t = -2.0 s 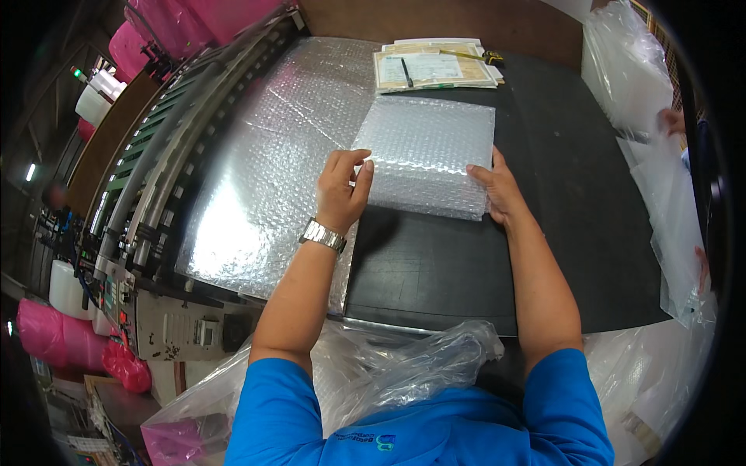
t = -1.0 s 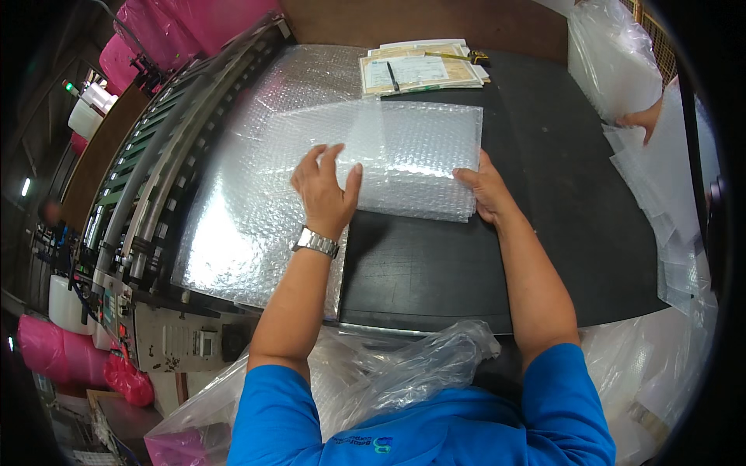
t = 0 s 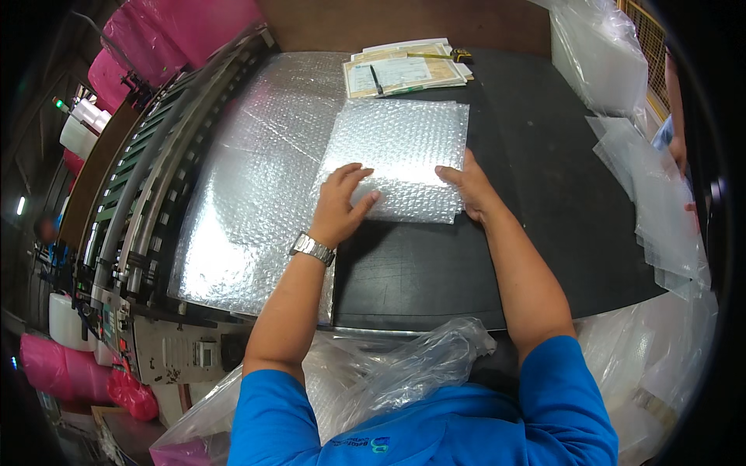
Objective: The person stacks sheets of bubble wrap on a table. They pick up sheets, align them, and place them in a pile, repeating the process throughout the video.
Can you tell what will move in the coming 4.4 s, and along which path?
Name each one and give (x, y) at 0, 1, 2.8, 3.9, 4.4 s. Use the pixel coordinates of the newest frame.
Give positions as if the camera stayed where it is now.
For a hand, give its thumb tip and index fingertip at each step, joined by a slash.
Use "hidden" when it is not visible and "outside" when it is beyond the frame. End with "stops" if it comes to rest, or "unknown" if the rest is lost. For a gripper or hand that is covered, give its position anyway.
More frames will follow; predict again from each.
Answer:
left hand: (375, 194)/(368, 172) (354, 178)/(349, 165) (389, 206)/(382, 175) (346, 175)/(340, 160) (345, 177)/(338, 161)

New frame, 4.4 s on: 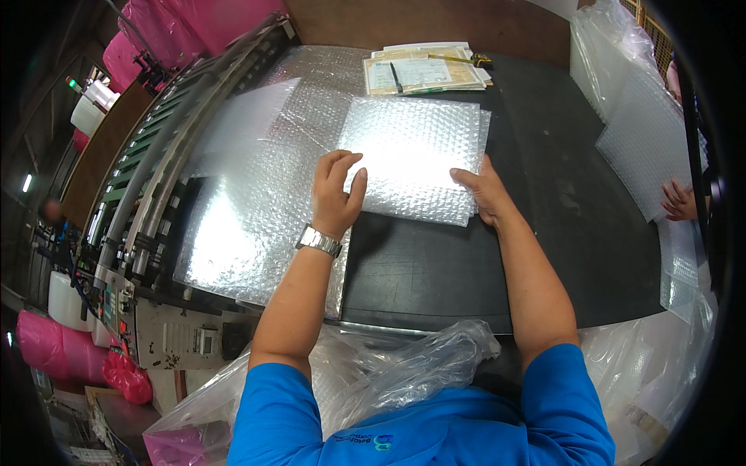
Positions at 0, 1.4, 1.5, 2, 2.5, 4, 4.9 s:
stack of bubble wrap sheets: (415, 160) (455, 189) (453, 187) (480, 228) (472, 201) (237, 181) (256, 142)
left hand: (363, 173)/(357, 156) (405, 260)/(399, 150) (414, 257)/(422, 143) (420, 239)/(422, 158) (421, 254)/(401, 220) (260, 278)/(216, 274) (231, 217)/(268, 193)
right hand: (452, 173)/(462, 152) (508, 265)/(521, 199) (505, 260)/(517, 198) (521, 259)/(533, 207) (525, 245)/(541, 176) (491, 257)/(492, 230) (490, 259)/(490, 232)

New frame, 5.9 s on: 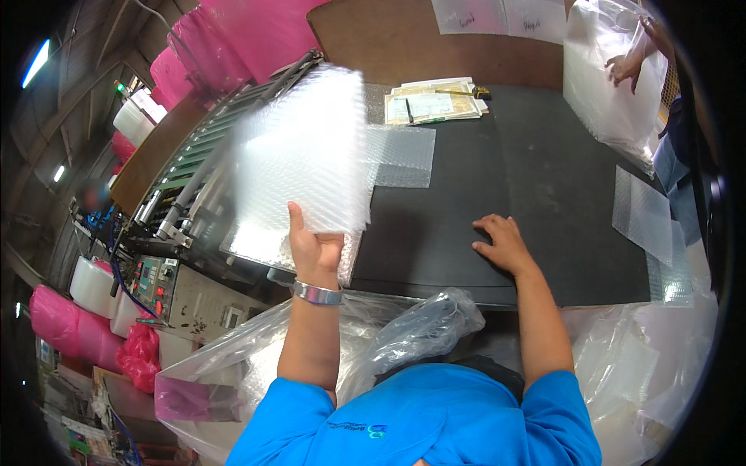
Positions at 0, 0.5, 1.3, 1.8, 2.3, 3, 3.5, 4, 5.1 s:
stack of bubble wrap sheets: (305, 157) (356, 177) (394, 208) (395, 194) (425, 203) (460, 214) (696, 320) (623, 387) hidden
bubble wrap sheet: hidden hidden hidden (482, 58) (244, 316) (296, 367) (296, 367) (296, 367) hidden
left hand: (292, 202)/(310, 190) (351, 247)/(343, 241) (373, 269)/(350, 247) (378, 241)/(358, 228) (409, 246)/(399, 236) (421, 272)/(413, 243) (455, 341)/(464, 302) (373, 386)/(370, 367) (427, 370)/(438, 355)
right hand: (478, 246)/(478, 226) (490, 192)/(488, 169) (452, 178)/(444, 169) (600, 60)/(597, 44) (274, 300)/(254, 294) (518, 242)/(550, 181) (679, 370)/(677, 354) (635, 406)/(643, 422) (470, 196)/(492, 178)

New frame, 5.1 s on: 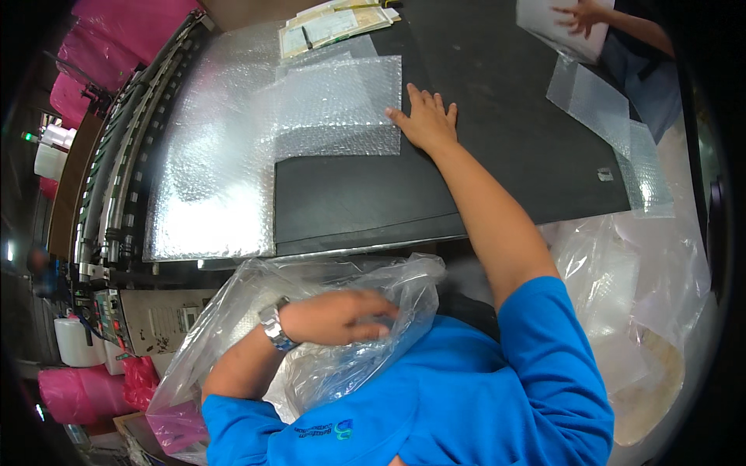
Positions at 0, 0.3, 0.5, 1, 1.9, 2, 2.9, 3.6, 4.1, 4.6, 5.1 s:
stack of bubble wrap sheets: (338, 108) (335, 106) (332, 107) (333, 103) (324, 111) stops
left hand: (383, 336)/(392, 311) (329, 178)/(327, 156) (316, 153)/(304, 131) (323, 150)/(317, 126) (311, 134)/(303, 114) (298, 126)/(292, 112) (287, 120)/(287, 117) (289, 121)/(289, 119) (289, 121)/(288, 118) (295, 140)/(282, 121) (284, 120)/(279, 110)
right hand: (390, 113)/(414, 87) (371, 95)/(400, 69) (366, 90)/(393, 61) (375, 85)/(399, 59) (355, 87)/(365, 73) (358, 84)/(367, 73) (364, 84)/(376, 72) (363, 83)/(376, 70) (364, 84)/(376, 70) (362, 85)/(370, 70) (356, 86)/(367, 71)

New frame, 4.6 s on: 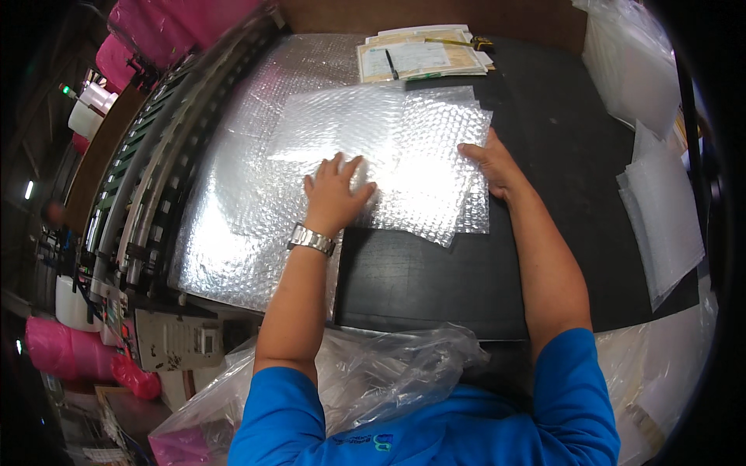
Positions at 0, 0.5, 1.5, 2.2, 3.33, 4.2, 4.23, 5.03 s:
stack of bubble wrap sheets: (408, 163) (407, 161) (407, 161) (409, 164) (450, 149) (489, 235) (478, 242) (474, 218)
left hand: (369, 187)/(356, 160) (368, 168)/(363, 153) (341, 157)/(340, 149) (336, 161)/(332, 150) (318, 237)/(253, 155) (407, 283)/(308, 174) (410, 288)/(331, 178) (425, 273)/(383, 221)
right hand: (458, 145)/(464, 126) (452, 145)/(461, 126) (454, 139)/(465, 128) (455, 148)/(470, 124) (541, 229)/(545, 157) (587, 273)/(591, 174) (584, 273)/(578, 166) (588, 241)/(564, 148)

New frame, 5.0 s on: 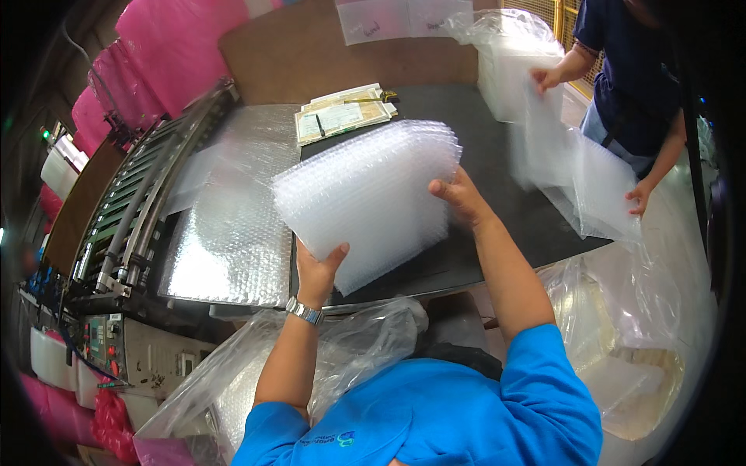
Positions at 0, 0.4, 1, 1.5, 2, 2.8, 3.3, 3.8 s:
stack of bubble wrap sheets: (367, 200) (243, 169) (223, 191) (244, 194) (267, 208) (316, 215) (308, 227) (311, 222)
left hand: (345, 246)/(315, 220) (256, 238)/(211, 234) (232, 260)/(193, 259) (244, 268)/(203, 264) (260, 281)/(216, 270) (295, 278)/(258, 259) (296, 276)/(260, 252) (310, 278)/(255, 250)
right hand: (435, 186)/(425, 147) (398, 210)/(405, 178) (402, 244)/(402, 225) (381, 189)/(374, 179) (308, 172)/(302, 158) (423, 45)/(415, 34) (335, 199)/(319, 182) (369, 222)/(350, 194)

